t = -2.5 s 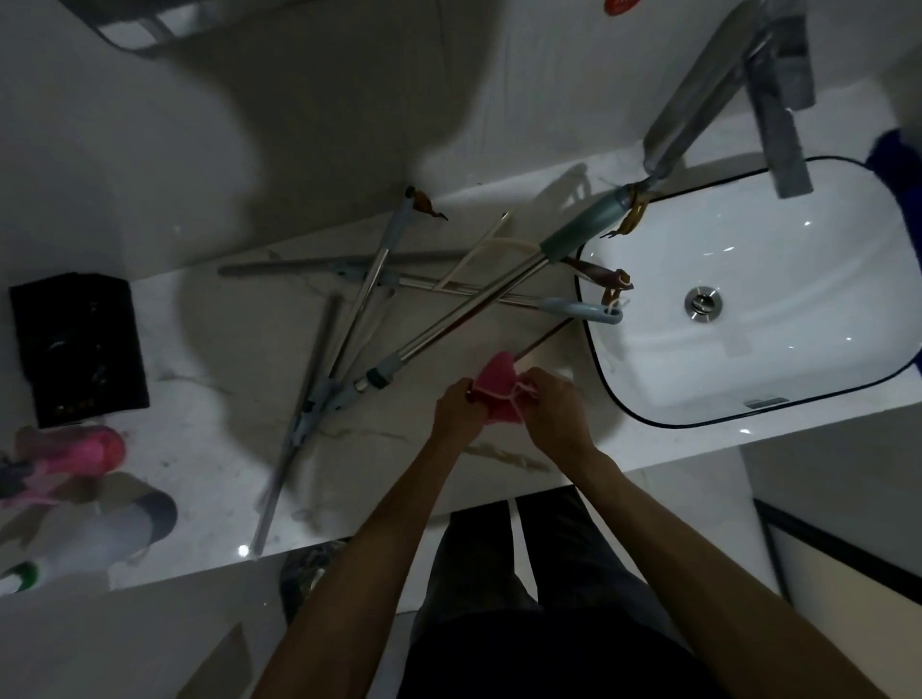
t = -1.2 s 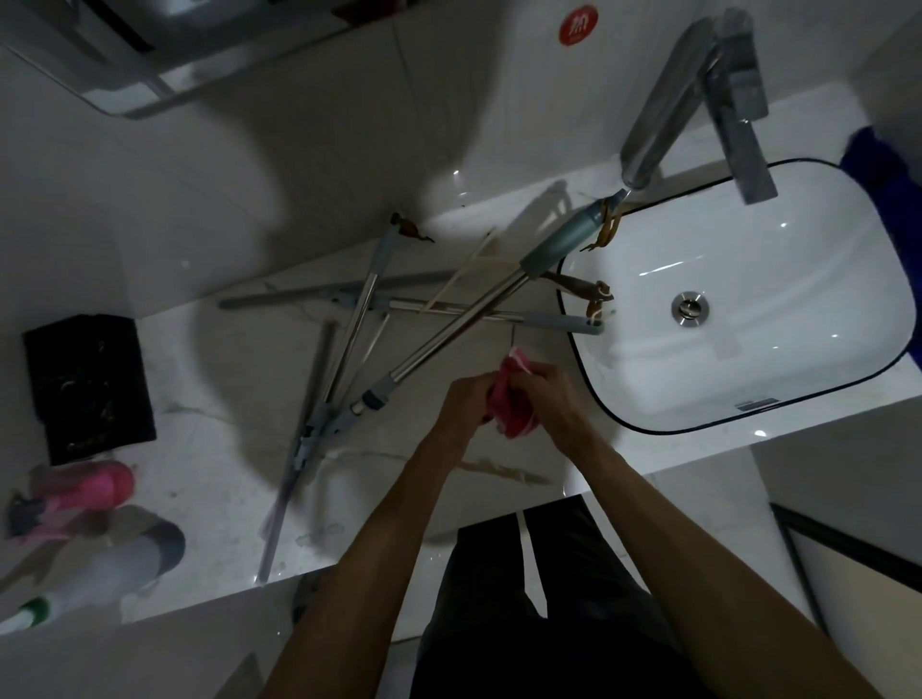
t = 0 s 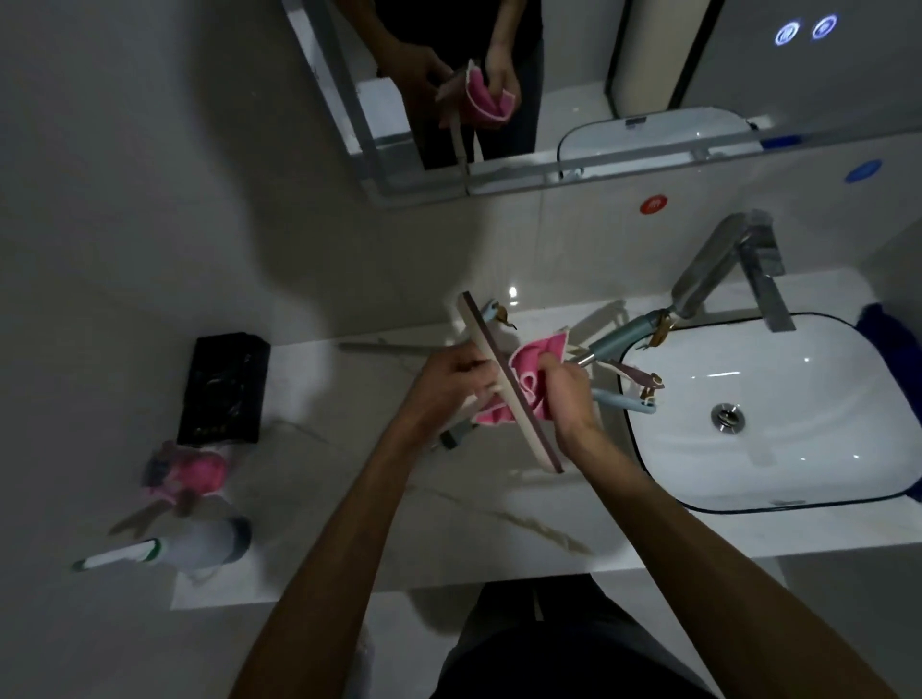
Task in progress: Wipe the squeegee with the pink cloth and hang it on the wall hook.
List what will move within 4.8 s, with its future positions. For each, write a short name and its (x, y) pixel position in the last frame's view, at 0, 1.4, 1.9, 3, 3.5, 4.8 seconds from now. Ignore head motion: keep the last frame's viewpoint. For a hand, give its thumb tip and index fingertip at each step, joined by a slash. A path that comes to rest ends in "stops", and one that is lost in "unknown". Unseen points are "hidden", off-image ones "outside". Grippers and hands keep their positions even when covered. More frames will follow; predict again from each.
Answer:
cream squeegee with brown loop: (510, 383) (445, 283) (446, 302) (460, 284) (431, 265) (424, 270)
pink cloth: (527, 378) (468, 332) (481, 326) (524, 315) (521, 268) (467, 262)
left hand: (493, 372)/(490, 382) (426, 278)/(429, 290) (432, 292)/(438, 300) (381, 251)/(392, 247) (370, 240)/(338, 245) (410, 288)/(429, 286)
right hand: (535, 361)/(522, 381) (451, 302)/(453, 286) (472, 299)/(466, 299) (513, 295)/(502, 281) (529, 234)/(524, 225) (474, 205)/(470, 197)

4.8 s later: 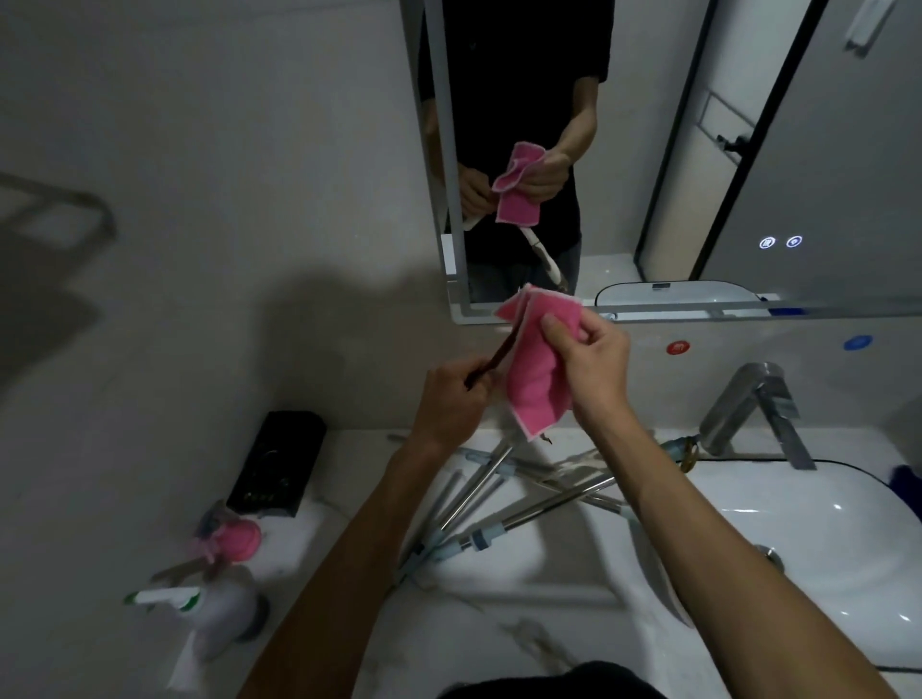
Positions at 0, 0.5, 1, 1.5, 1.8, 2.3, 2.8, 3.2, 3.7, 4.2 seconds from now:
cream squeegee with brown loop: (504, 360) (514, 363) (507, 370) (484, 355) (476, 350) (489, 347) (472, 359) (492, 363) (499, 424) (487, 412)
pink cloth: (537, 357) (544, 354) (553, 372) (520, 367) (511, 340) (516, 365) (534, 387) (536, 385) (522, 399) (562, 381)
left hand: (491, 373)/(504, 373) (515, 369)/(526, 371) (485, 352)/(494, 351) (480, 352)/(464, 330) (480, 343)/(465, 335) (492, 357)/(491, 341) (462, 343)/(454, 334) (482, 356)/(478, 343) (505, 407)/(513, 391) (465, 392)/(469, 388)
right hand: (547, 320)/(545, 315) (551, 319)/(550, 318) (559, 340)/(552, 337) (505, 375)/(505, 361) (503, 354)/(504, 350) (511, 363)/(504, 357) (535, 393)/(538, 397) (531, 391)/(534, 387) (531, 394)/(527, 400) (561, 363)/(553, 364)

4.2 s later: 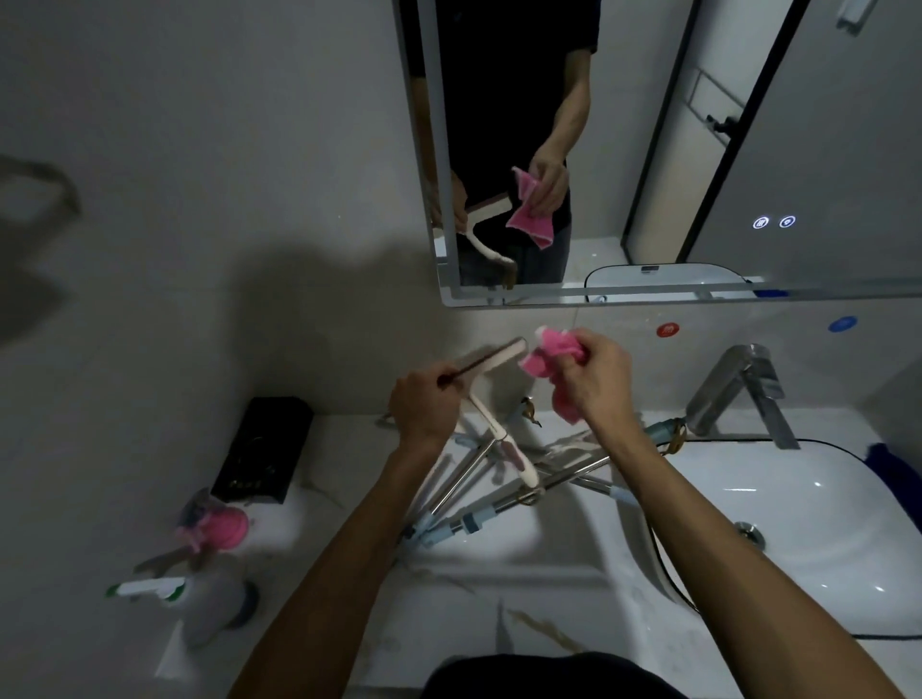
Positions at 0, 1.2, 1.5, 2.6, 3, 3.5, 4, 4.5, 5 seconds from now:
cream squeegee with brown loop: (480, 396) (494, 352) (489, 346) (470, 352) (467, 353) (487, 392) (507, 366) (506, 335) (506, 331)
pink cloth: (556, 365) (520, 287) (479, 340) (499, 378) (498, 368) (529, 372) (553, 324) (535, 335) (524, 330)
left hand: (457, 376)/(461, 372) (478, 363)/(485, 355) (465, 341)/(467, 333) (435, 337)/(436, 333) (404, 343)/(418, 312) (487, 416)/(480, 421) (511, 383)/(516, 384) (500, 355)/(508, 353) (492, 350)/(499, 363)
right hand: (556, 346)/(547, 347) (521, 288)/(515, 275) (472, 343)/(462, 329) (505, 384)/(516, 387) (504, 367)/(509, 362) (500, 386)/(511, 385) (539, 355)/(540, 342) (551, 323)/(544, 316) (514, 329)/(515, 321)

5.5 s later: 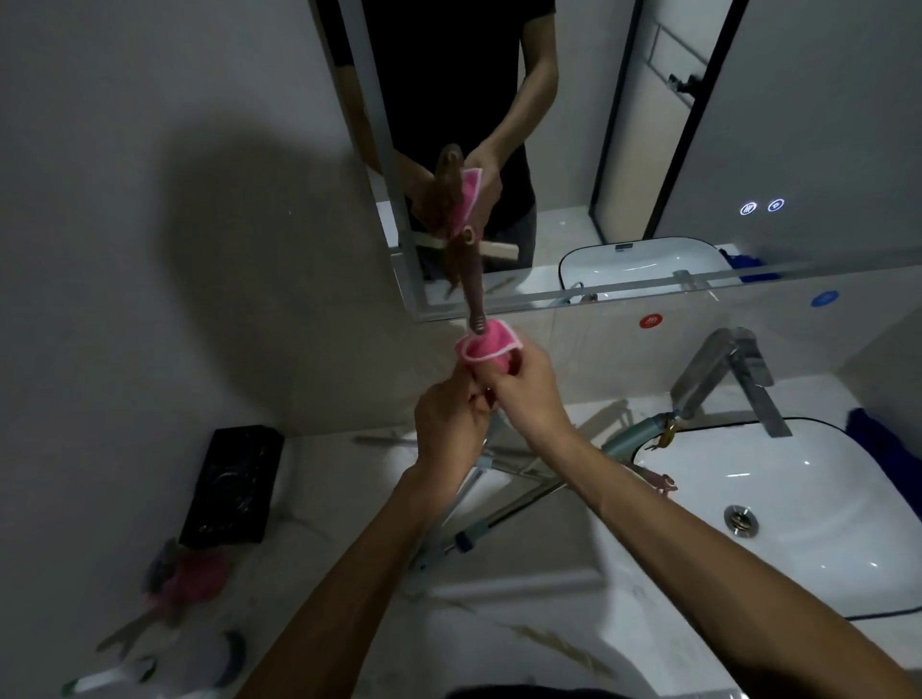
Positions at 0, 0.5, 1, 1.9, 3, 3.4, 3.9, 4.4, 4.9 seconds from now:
cream squeegee with brown loop: (481, 346) (492, 387) (509, 410) (483, 403) (484, 410) (461, 423) (461, 466) (391, 506) (357, 511)
pink cloth: (488, 349) (496, 391) (492, 386) (483, 398) (475, 393) (472, 422) (437, 412) (398, 440) (393, 449)
left hand: (473, 398)/(471, 387) (435, 333)/(422, 296) (480, 373)/(467, 359) (439, 361)/(425, 349) (454, 369)/(452, 360) (412, 369)/(410, 368) (411, 381)/(401, 388) (378, 410)/(374, 409) (360, 406)/(367, 401)
right hand: (476, 353)/(479, 351) (489, 403)/(483, 384) (474, 395)/(473, 386) (462, 399)/(467, 383) (443, 397)/(452, 384) (454, 433)/(457, 423) (412, 422)/(411, 405) (369, 451)/(370, 434) (366, 446)/(368, 439)

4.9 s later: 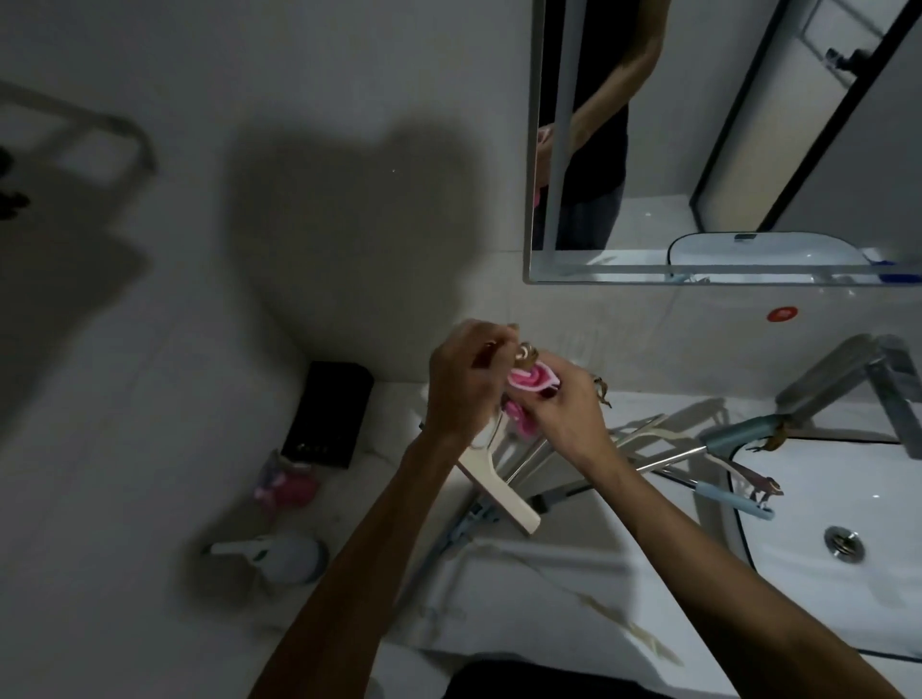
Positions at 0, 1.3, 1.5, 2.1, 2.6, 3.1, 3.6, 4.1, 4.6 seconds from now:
cream squeegee with brown loop: (490, 440) (488, 380) (487, 373) (478, 358) (487, 393) (468, 397) (485, 377) (494, 396) (501, 393)
pink cloth: (529, 389) (516, 333) (524, 328) (517, 300) (513, 326) (486, 346) (473, 303) (473, 349) (486, 367)
left hand: (504, 343)/(511, 339) (498, 364)/(500, 365) (504, 366)/(505, 359) (494, 358)/(486, 351) (477, 329)/(481, 311) (470, 317)/(481, 296) (452, 284)/(446, 307) (459, 295)/(459, 302) (481, 323)/(480, 334)
right hand: (503, 382)/(505, 376) (497, 330)/(501, 314) (509, 312)/(514, 299) (501, 291)/(505, 277) (500, 316)/(491, 310) (470, 326)/(468, 323) (447, 333)/(448, 316) (455, 351)/(460, 339) (480, 363)/(485, 359)

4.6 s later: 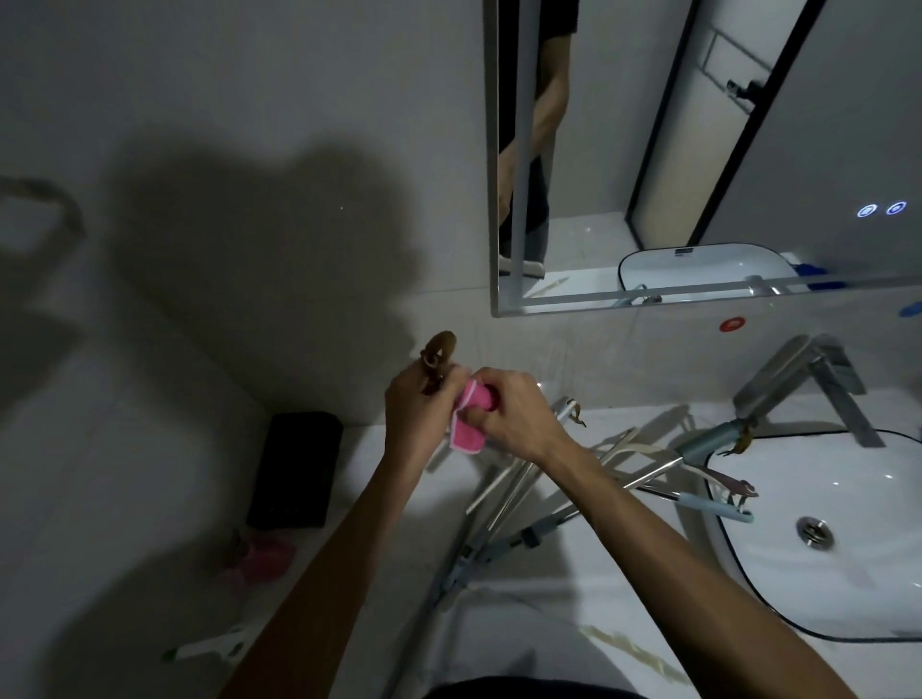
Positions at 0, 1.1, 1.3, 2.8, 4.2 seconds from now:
cream squeegee with brown loop: (490, 440) (433, 428) (424, 420) (466, 556) outside
pink cloth: (471, 414) (482, 443) (500, 489) (457, 543) (457, 543)
left hand: (462, 369)/(462, 381) (383, 357)/(385, 372) (401, 373)/(381, 372) (398, 487)/(402, 484) outside
right hand: (464, 410)/(469, 405) (480, 444)/(481, 448) (487, 462)/(493, 462) (409, 454)/(416, 479) unknown

